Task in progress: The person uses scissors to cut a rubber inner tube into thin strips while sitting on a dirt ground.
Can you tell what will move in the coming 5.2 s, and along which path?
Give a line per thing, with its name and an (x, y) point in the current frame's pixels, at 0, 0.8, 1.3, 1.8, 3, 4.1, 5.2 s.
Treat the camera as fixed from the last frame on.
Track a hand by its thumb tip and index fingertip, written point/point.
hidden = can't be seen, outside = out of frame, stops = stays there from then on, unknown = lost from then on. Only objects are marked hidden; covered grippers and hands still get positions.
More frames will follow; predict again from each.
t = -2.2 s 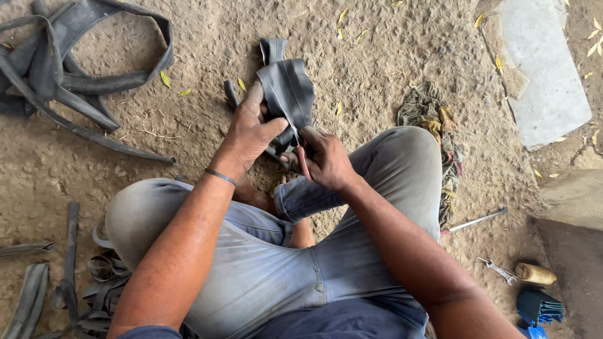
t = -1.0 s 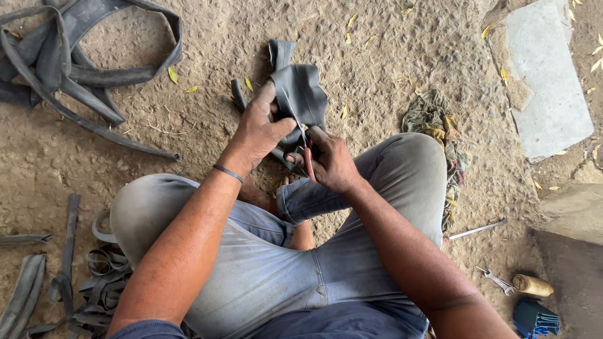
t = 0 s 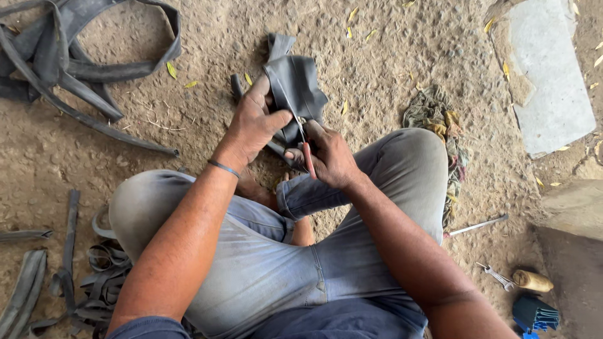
black rubber inner tube piece: (295, 88) (289, 95) (286, 95) (295, 97) (295, 107) (294, 95) (292, 103)
left hand: (290, 116)/(292, 79) (289, 120)/(288, 80) (291, 122)/(289, 79) (289, 120)/(292, 86) (290, 122)/(297, 96) (294, 127)/(294, 87) (294, 125)/(295, 94)
right hand: (290, 153)/(308, 143) (302, 149)/(299, 136) (301, 149)/(299, 140) (296, 157)/(302, 145) (302, 152)/(305, 142) (287, 163)/(299, 140) (288, 163)/(298, 140)

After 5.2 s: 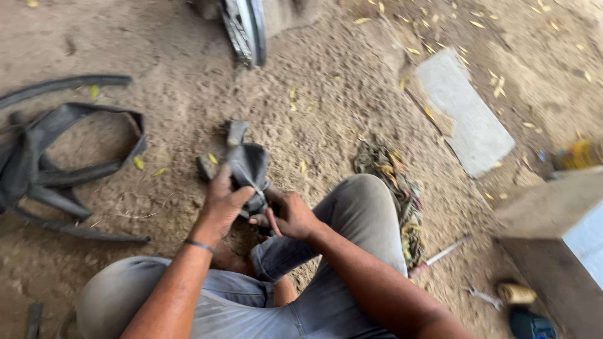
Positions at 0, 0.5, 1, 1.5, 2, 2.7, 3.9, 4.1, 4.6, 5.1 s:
left hand: (253, 186)/(250, 160) (254, 189)/(249, 154) (247, 187)/(243, 151) (252, 190)/(247, 152) (246, 183)/(245, 157) (248, 182)/(243, 154) stops
right hand: (253, 220)/(260, 198) (253, 219)/(266, 202) (253, 219)/(259, 202) (249, 218)/(263, 201) (250, 220)/(258, 203) (251, 218)/(258, 199) (253, 218)/(276, 205) (253, 216)/(274, 207) (251, 213)/(270, 200) (255, 214)/(274, 205)

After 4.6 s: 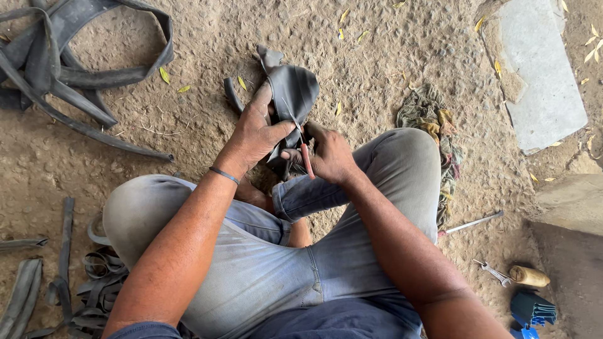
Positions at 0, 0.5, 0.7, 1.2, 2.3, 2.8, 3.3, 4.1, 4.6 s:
left hand: (291, 124)/(285, 77) (290, 119)/(286, 79) (287, 116)/(285, 74) (291, 119)/(289, 76) (288, 118)/(288, 85) (293, 123)/(291, 82) (291, 127)/(289, 92) (288, 122)/(289, 83) (288, 122)/(287, 79)
right hand: (286, 153)/(307, 141) (290, 154)/(311, 148) (288, 156)/(308, 149) (296, 148)/(307, 142) (284, 157)/(306, 149) (290, 153)/(308, 146) (287, 155)/(312, 153) (284, 157)/(306, 150) (286, 152)/(307, 150)

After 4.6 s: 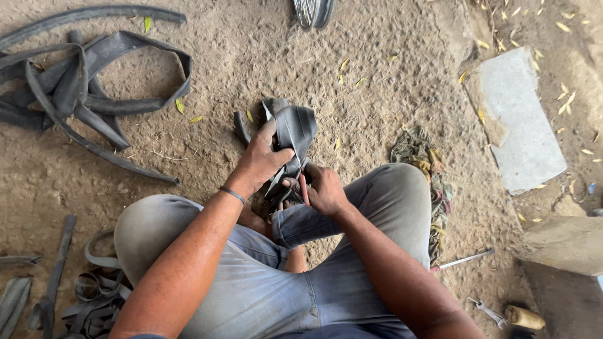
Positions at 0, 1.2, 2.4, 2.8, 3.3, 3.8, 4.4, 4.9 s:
red-handled scissors: (301, 171) (305, 174) (303, 171) (304, 170) (310, 168) (292, 166) (281, 160) (279, 155)
black rubber inner tube piece: (296, 131) (300, 135) (299, 128) (300, 127) (303, 131) (298, 120) (314, 126) (295, 123)
left hand: (294, 155)/(294, 118) (295, 153)/(298, 126) (295, 151)/(297, 123) (295, 150)/(294, 114) (299, 145)/(301, 139) (299, 142)/(300, 103) (313, 152)/(313, 107) (286, 145)/(286, 119)
right hand: (289, 182)/(309, 181) (289, 185)/(304, 181) (287, 181)/(303, 180) (287, 181)/(299, 177) (294, 174)/(300, 179) (294, 178)/(298, 176) (282, 176)/(288, 170) (278, 174)/(285, 168)

